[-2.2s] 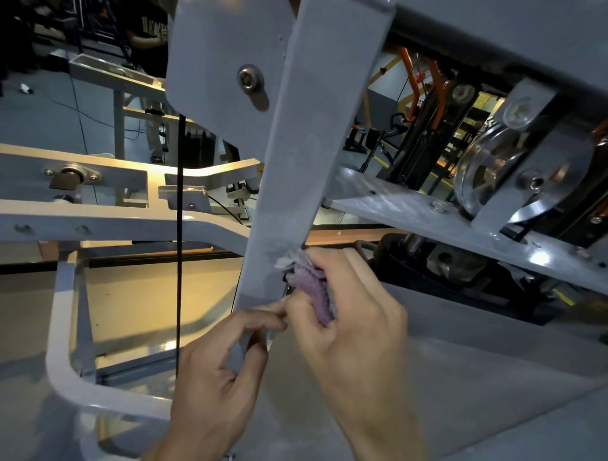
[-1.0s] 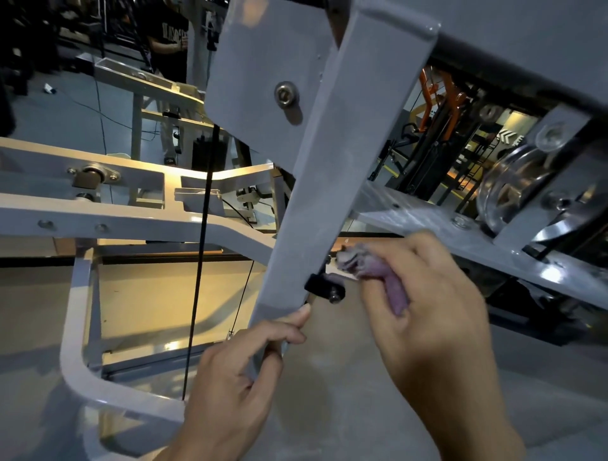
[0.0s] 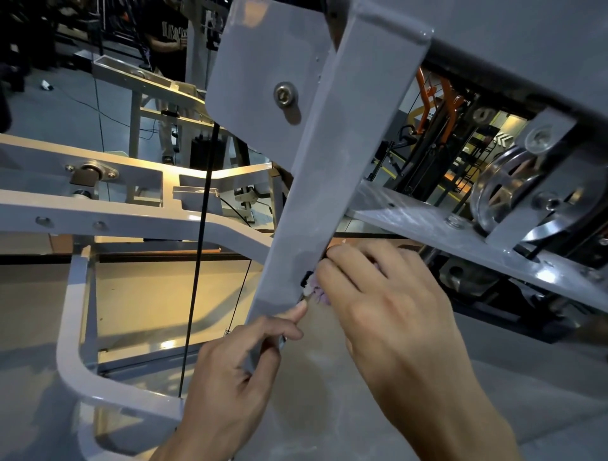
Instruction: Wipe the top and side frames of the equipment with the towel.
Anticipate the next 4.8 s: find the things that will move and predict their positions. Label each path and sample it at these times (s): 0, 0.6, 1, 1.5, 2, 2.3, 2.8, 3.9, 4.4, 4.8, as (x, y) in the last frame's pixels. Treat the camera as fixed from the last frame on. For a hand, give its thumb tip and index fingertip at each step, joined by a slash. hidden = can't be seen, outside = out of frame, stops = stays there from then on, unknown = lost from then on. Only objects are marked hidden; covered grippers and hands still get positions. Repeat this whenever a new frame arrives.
small purple towel: (315, 290) (346, 279) (322, 290) (329, 316) (353, 308) (367, 331) (386, 356) (302, 333) (316, 332) (345, 343)
left hand: (274, 340)/(301, 338) (274, 344)/(301, 344) (274, 344)/(302, 342) (271, 345)/(302, 340) (274, 343)/(303, 348) (278, 345)/(307, 350) (273, 354)/(304, 347) (271, 355)/(298, 346) (282, 360)/(312, 339) (278, 363)/(310, 346)
right hand: (354, 286)/(334, 290) (379, 293)/(345, 267) (365, 286)/(330, 283) (346, 317)/(328, 296) (358, 311)/(335, 295) (362, 330)/(357, 311) (381, 351)/(408, 344) (305, 335)/(306, 321) (317, 334)/(322, 317) (343, 342)/(356, 325)

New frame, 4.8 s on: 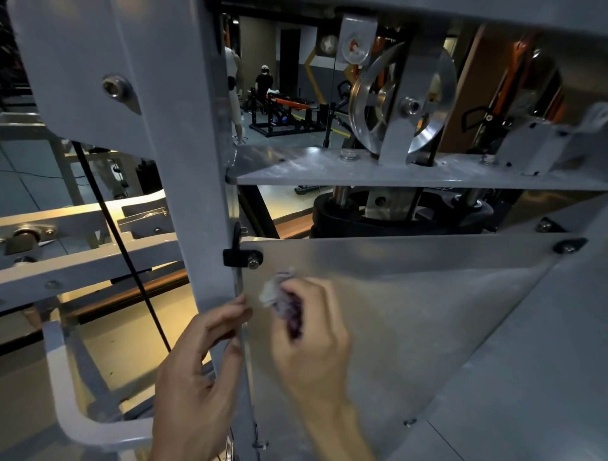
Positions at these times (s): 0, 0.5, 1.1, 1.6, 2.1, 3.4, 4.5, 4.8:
small purple towel: (283, 300) (313, 298) (305, 300) (340, 292) (385, 286) (447, 281) (525, 280) (504, 279)
left hand: (236, 342)/(249, 316) (254, 344)/(267, 323) (284, 337)/(299, 322) (313, 326)/(328, 307) (359, 314)/(367, 296) (410, 299)/(417, 280) (455, 295)/(471, 272) (464, 300)/(474, 271)
right hand: (284, 301)/(286, 281) (313, 302)/(317, 280) (306, 304)/(312, 283) (340, 294)/(349, 274) (380, 289)/(390, 270) (441, 286)/(453, 267) (517, 283)/(535, 263) (499, 283)/(506, 263)

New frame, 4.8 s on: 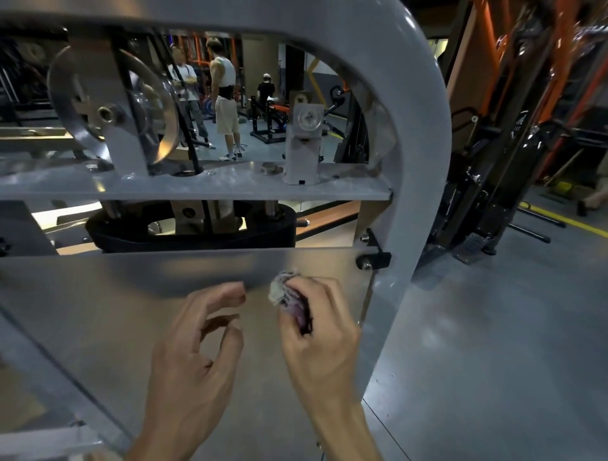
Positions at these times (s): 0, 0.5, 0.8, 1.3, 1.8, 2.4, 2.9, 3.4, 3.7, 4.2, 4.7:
small purple towel: (291, 298) (328, 301) (368, 299) (353, 313) (358, 330) (374, 315) (368, 310) (373, 307) (340, 310) (312, 311) (325, 309)
left hand: (232, 321)/(241, 290) (236, 323)/(244, 287) (235, 320)/(244, 289) (237, 319)/(249, 290) (239, 321)/(248, 292) (238, 320)/(249, 290) (236, 319)/(246, 288) (235, 316)/(246, 287) (237, 318)/(247, 286) (195, 348)/(205, 324) (128, 359)/(138, 342)
right hand: (291, 302)/(291, 280) (325, 304)/(329, 284) (364, 292)/(373, 283) (351, 314)/(358, 300) (354, 330)/(357, 315) (369, 315)/(377, 299) (376, 314)/(375, 294) (380, 307)/(382, 294) (353, 315)/(349, 299) (320, 312)/(321, 298) (327, 307)/(334, 298)

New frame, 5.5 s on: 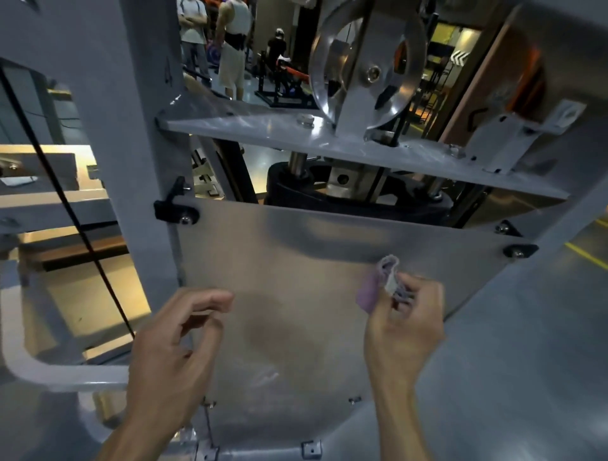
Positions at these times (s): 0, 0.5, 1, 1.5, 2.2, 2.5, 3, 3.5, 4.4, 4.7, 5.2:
small purple towel: (383, 285) (321, 279) (298, 281) (318, 286) (258, 277) (188, 281) (191, 300) (194, 311) (194, 307) (188, 334) (185, 318)
left hand: (220, 318)/(233, 303) (184, 319)/(193, 298) (176, 324)/(182, 287) (165, 327)/(171, 285) (167, 328)/(173, 284) (157, 331)/(161, 288) (140, 339)/(149, 301) (131, 340)/(139, 303) (131, 351)/(146, 320) (134, 354)/(145, 325) (143, 345)/(158, 316)
right hand: (390, 288)/(396, 279) (331, 288)/(333, 279) (308, 293)/(309, 278) (325, 295)/(330, 283) (268, 281)/(267, 269) (202, 288)/(198, 272) (204, 301)/(200, 295) (205, 308)/(200, 306) (203, 312)/(200, 309) (192, 336)/(193, 326) (179, 321)/(189, 305)

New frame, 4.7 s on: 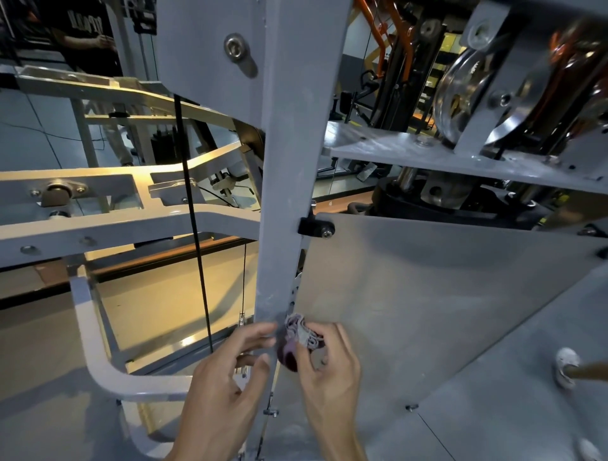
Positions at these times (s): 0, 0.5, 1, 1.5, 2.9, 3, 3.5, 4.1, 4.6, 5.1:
small purple towel: (297, 340) (304, 324) (335, 305) (328, 301) (446, 306) (432, 307) (490, 305) (524, 306) (502, 306) (502, 309)
left hand: (264, 359)/(278, 331) (270, 350)/(287, 323) (282, 336)/(298, 312) (288, 339)/(304, 315) (331, 356)/(351, 331) (343, 351)/(357, 329) (379, 343)/(394, 324) (425, 332)/(434, 303) (464, 328)/(464, 285) (471, 332)/(467, 286)
right hand: (301, 342)/(303, 332) (299, 327)/(307, 312) (328, 303)/(341, 303) (321, 305)/(331, 300) (439, 303)/(452, 309) (424, 304)/(438, 310) (484, 299)/(497, 308) (512, 299)/(532, 305) (494, 303)/(510, 303) (491, 306)/(509, 304)

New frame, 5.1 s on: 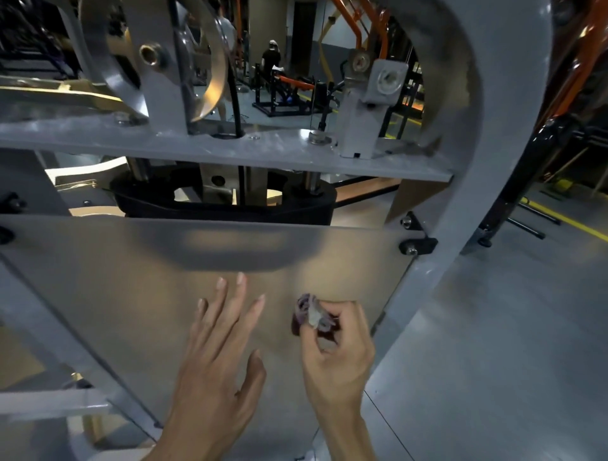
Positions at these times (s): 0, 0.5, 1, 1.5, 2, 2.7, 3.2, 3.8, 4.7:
small purple towel: (313, 317) (367, 322) (370, 333) (362, 338) (361, 338) (379, 315) (377, 326) (368, 335) (318, 329)
left hand: (254, 347)/(258, 292) (267, 354)/(271, 306) (274, 353)/(280, 312) (271, 350)/(282, 318) (273, 349)/(283, 320) (274, 352)/(285, 321) (275, 352)/(286, 323) (272, 351)/(284, 324) (266, 351)/(280, 324)
right hand: (307, 313)/(318, 311) (362, 321)/(371, 324) (368, 335)/(375, 331) (360, 345)/(366, 337) (360, 348)/(365, 337) (382, 328)/(386, 314) (376, 340)/(380, 332) (368, 348)/(370, 336) (322, 343)/(325, 329)

